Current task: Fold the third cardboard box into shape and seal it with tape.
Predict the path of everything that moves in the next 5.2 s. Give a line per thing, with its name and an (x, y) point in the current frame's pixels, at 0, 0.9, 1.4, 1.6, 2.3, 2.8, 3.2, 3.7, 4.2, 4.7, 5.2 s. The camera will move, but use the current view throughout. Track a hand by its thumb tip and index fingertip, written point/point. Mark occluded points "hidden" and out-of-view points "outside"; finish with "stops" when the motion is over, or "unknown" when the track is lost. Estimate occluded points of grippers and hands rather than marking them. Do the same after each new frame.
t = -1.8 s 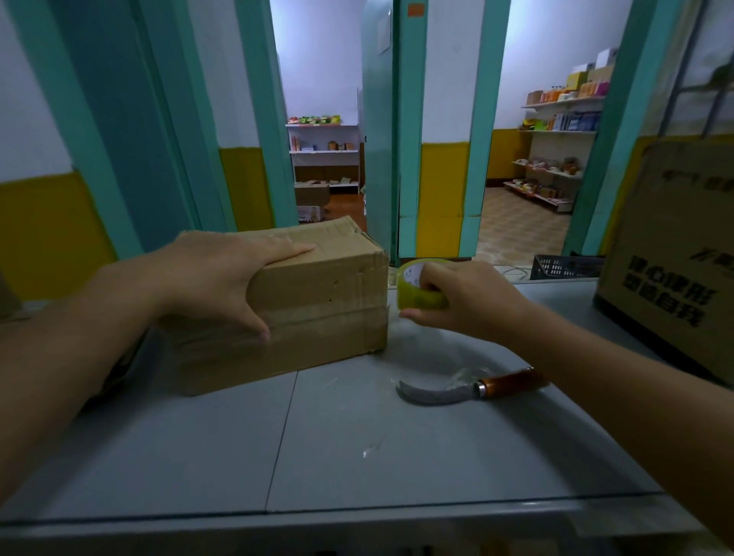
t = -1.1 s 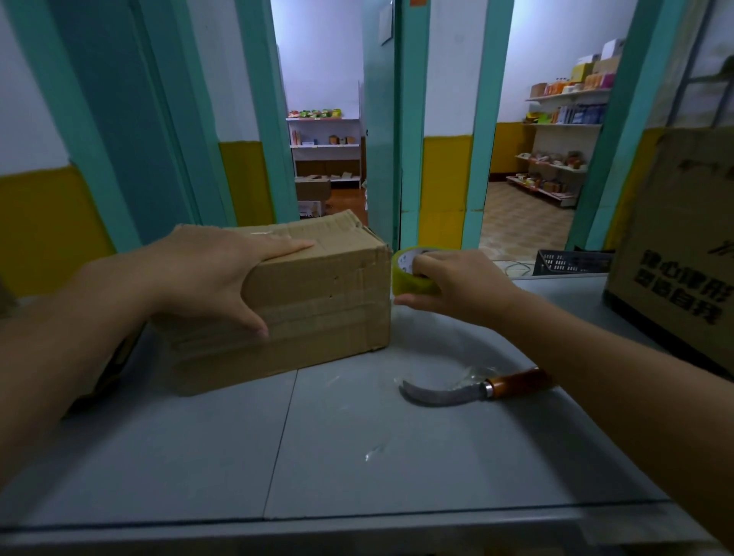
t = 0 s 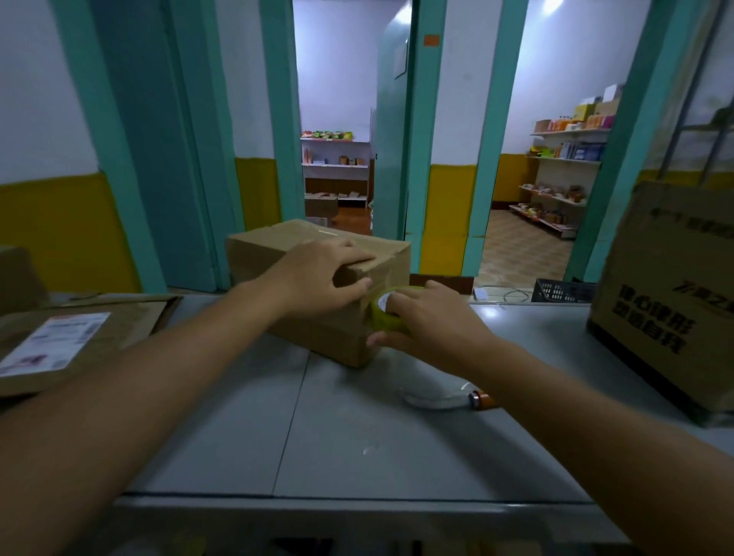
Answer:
yellow-green roll of packing tape: (390, 312) (401, 307) (414, 301) (412, 303) (421, 312) (422, 314) (424, 314) (429, 316) (430, 319) (431, 321) (412, 306)
curved knife with orange wooden handle: (475, 400) (475, 400) (475, 400) (475, 400) (476, 400) (484, 391) (477, 380) (411, 349) (400, 354) (403, 358) (387, 320)
left hand: (373, 279)/(378, 253) (402, 264)/(384, 252) (418, 293)/(407, 266) (416, 296)/(421, 247) (423, 291)/(416, 287) (429, 288)/(424, 284) (431, 290)/(426, 285) (436, 292)/(432, 288) (442, 291)/(441, 289) (443, 294)/(442, 291) (440, 287)/(439, 290)
right hand: (367, 339)/(389, 316) (373, 325)/(406, 315) (385, 332)/(400, 304) (383, 331)/(399, 307) (497, 408)/(484, 390) (507, 400)/(498, 392) (508, 383)/(496, 388) (425, 361)/(419, 396) (409, 364)/(403, 408) (409, 367)/(403, 416) (406, 339)/(416, 360)

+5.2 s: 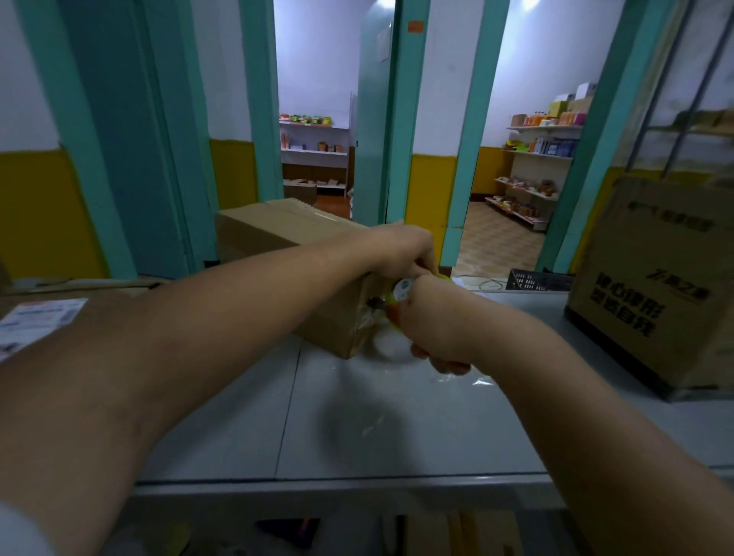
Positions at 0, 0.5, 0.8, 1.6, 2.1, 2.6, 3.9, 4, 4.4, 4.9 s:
small brown cardboard box: (315, 287) (315, 287) (315, 287) (315, 287) (315, 287) (315, 287) (312, 276) (299, 271) (297, 270) (292, 269)
yellow-green roll of packing tape: (404, 292) (398, 292) (401, 301) (433, 296) (437, 294) (441, 294) (441, 334) (439, 332) (441, 344) (426, 354)
curved knife with orange wooden handle: (384, 305) (378, 306) (377, 308) (408, 395) (433, 401) stops
left hand: (432, 274)/(430, 277) (429, 272)/(436, 274) (423, 269)/(432, 273) (443, 269)/(443, 265) (443, 264)/(443, 260) (443, 265)/(443, 261) (285, 260)/(305, 222) (296, 244)/(308, 222) (291, 239)/(302, 221) (353, 253)/(354, 238)
right hand: (404, 324)/(415, 344) (389, 313)/(406, 335) (390, 307)/(412, 344) (407, 386)/(419, 365) (340, 337)/(351, 303) (368, 329)/(369, 301) (438, 362)/(443, 352) (434, 356)/(438, 347) (437, 359)/(439, 363) (427, 377)/(427, 370)

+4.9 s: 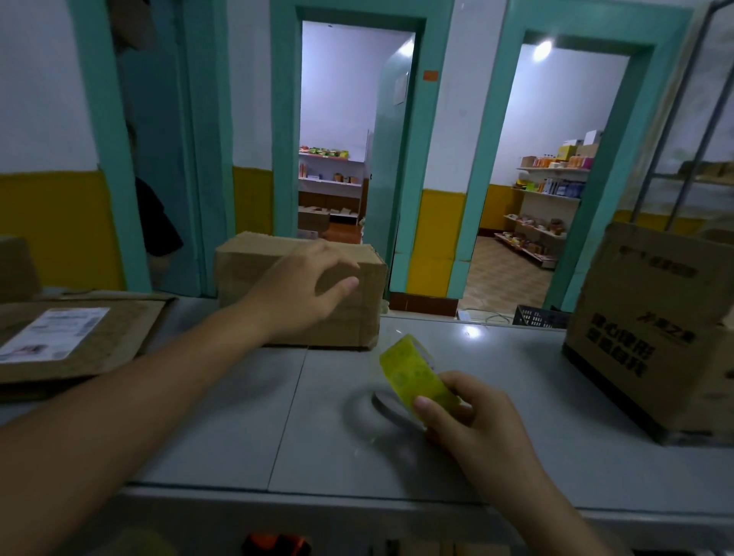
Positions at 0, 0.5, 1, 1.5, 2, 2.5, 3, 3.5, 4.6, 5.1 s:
yellow-green roll of packing tape: (417, 378) (401, 359) (364, 370) (359, 374) (363, 369) (372, 377) (371, 366) (365, 371) (382, 393) (399, 400)
left hand: (356, 280)/(358, 266) (382, 345)/(402, 319) (361, 341)/(380, 331) (357, 350)/(366, 350) (364, 354)/(370, 350) (365, 346)/(369, 348) (368, 349)/(377, 340) (363, 362)/(373, 355) (378, 388)/(378, 379) (389, 396)/(384, 392)
right hand: (417, 399)/(419, 394) (405, 366)/(395, 371) (391, 298)/(386, 306) (377, 328)/(371, 326) (386, 327)/(377, 319) (380, 327)/(374, 324) (380, 319)/(376, 313) (392, 306)/(388, 299) (409, 229)/(404, 227) (387, 251)/(385, 255)

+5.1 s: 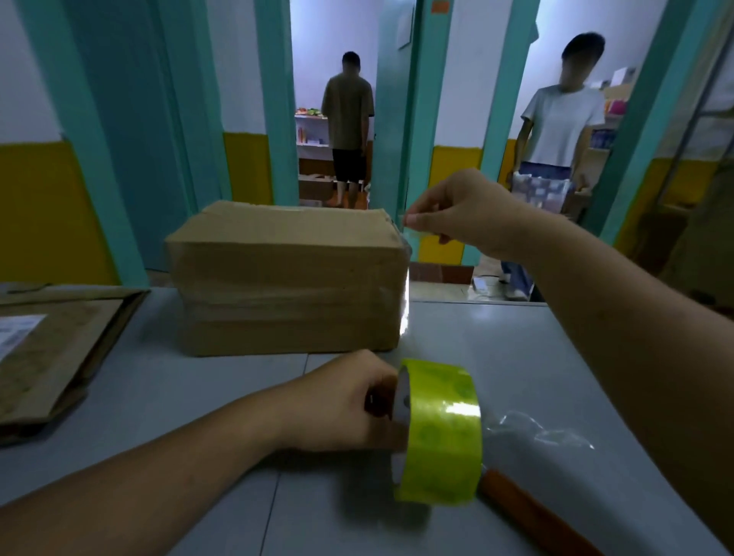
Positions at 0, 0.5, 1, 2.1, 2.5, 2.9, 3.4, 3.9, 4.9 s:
small brown cardboard box: (290, 281) (290, 281) (290, 281) (290, 281) (290, 281) (290, 281) (273, 290) (173, 366) (218, 309)
yellow-green roll of packing tape: (437, 431) (441, 438) (439, 440) (415, 442) (416, 444) (421, 453) (423, 466) hidden outside
left hand: (423, 426)/(414, 417) (420, 435)/(414, 425) (402, 432)/(402, 420) (392, 416)/(383, 418) (402, 422)/(403, 439) (354, 286)/(352, 235) (335, 246)/(344, 216) (261, 267)/(284, 266) (250, 419)/(307, 223)
right hand: (409, 219)/(406, 225) (405, 225)/(403, 233) (402, 221)/(400, 228) (418, 229)/(413, 244) (419, 411)/(432, 456) (405, 451)/(396, 472) (403, 477)/(392, 505) unknown

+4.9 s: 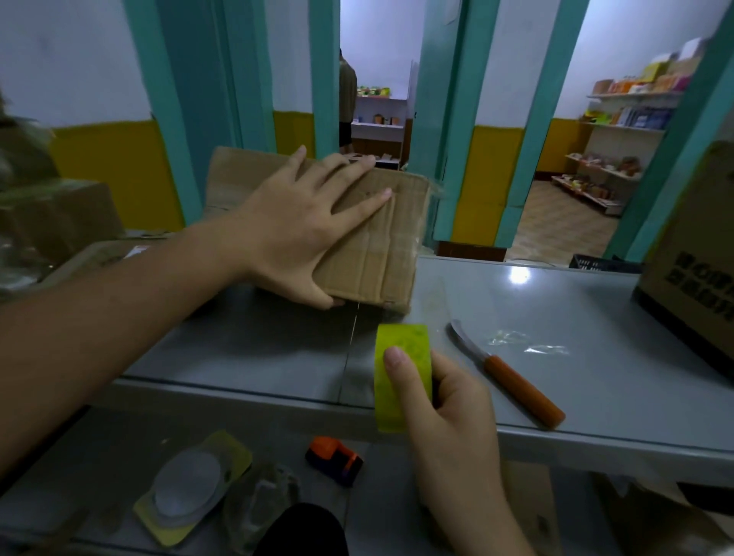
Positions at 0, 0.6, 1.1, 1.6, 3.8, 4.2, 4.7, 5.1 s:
small brown cardboard box: (321, 235) (300, 252) (302, 286) (294, 281) (296, 274) stops
yellow-green roll of packing tape: (403, 376) (429, 377) (431, 380) (432, 374) (399, 352) (398, 350) (404, 350) (397, 351)
curved knife with orange wooden handle: (486, 361) (486, 361) (486, 361) (486, 361) (473, 289) (464, 287) (474, 289) (453, 292)
left hand: (342, 299)/(381, 181) (347, 279)/(406, 168) (434, 295)/(425, 224) (433, 315)/(395, 241) (425, 292)/(410, 225) (422, 292)/(416, 224) (417, 293)/(412, 224) (404, 286)/(413, 224)
right hand: (388, 350)/(386, 394) (419, 343)/(415, 399) (429, 351)/(401, 372) (433, 348)/(398, 362) (497, 293)/(470, 283) (485, 293)/(463, 282) (495, 294)/(471, 283) (478, 299)/(459, 289)

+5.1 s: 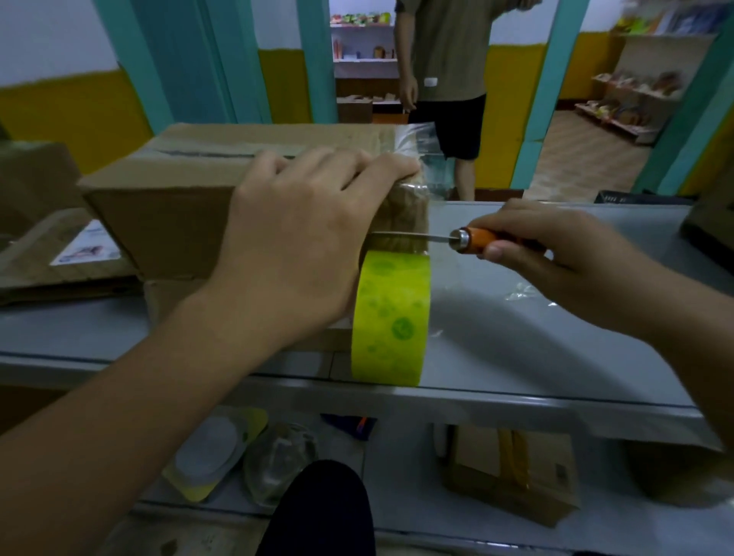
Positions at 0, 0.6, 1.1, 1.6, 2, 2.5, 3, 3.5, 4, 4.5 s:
small brown cardboard box: (255, 233) (253, 230) (257, 231) (260, 230) (264, 231) (266, 223) (266, 228) (265, 232) (263, 229) (266, 236)
yellow-green roll of packing tape: (391, 318) (396, 321) (399, 320) (401, 320) (406, 321) (404, 346) (413, 344) (411, 349) (411, 349) (427, 330)
curved knife with orange wooden handle: (460, 240) (481, 244) (474, 246) (466, 245) (477, 253) (501, 240) (603, 329) outside stops
left hand: (397, 237)/(403, 152) (392, 241)/(398, 155) (389, 243)/(401, 154) (392, 239)/(403, 152) (404, 256)/(412, 155) (439, 283)/(440, 141) (442, 288)/(427, 131) (460, 299)/(429, 106) (459, 296)/(422, 115) (481, 281)/(426, 102)
right hand: (492, 246)/(468, 235) (508, 252)/(481, 247) (503, 257)/(476, 249) (494, 252)/(469, 244) (508, 261)/(480, 256) (527, 254)/(492, 242) (642, 365)/(618, 337) (412, 213)/(451, 225) (448, 258)/(452, 247) (449, 320)/(434, 291)

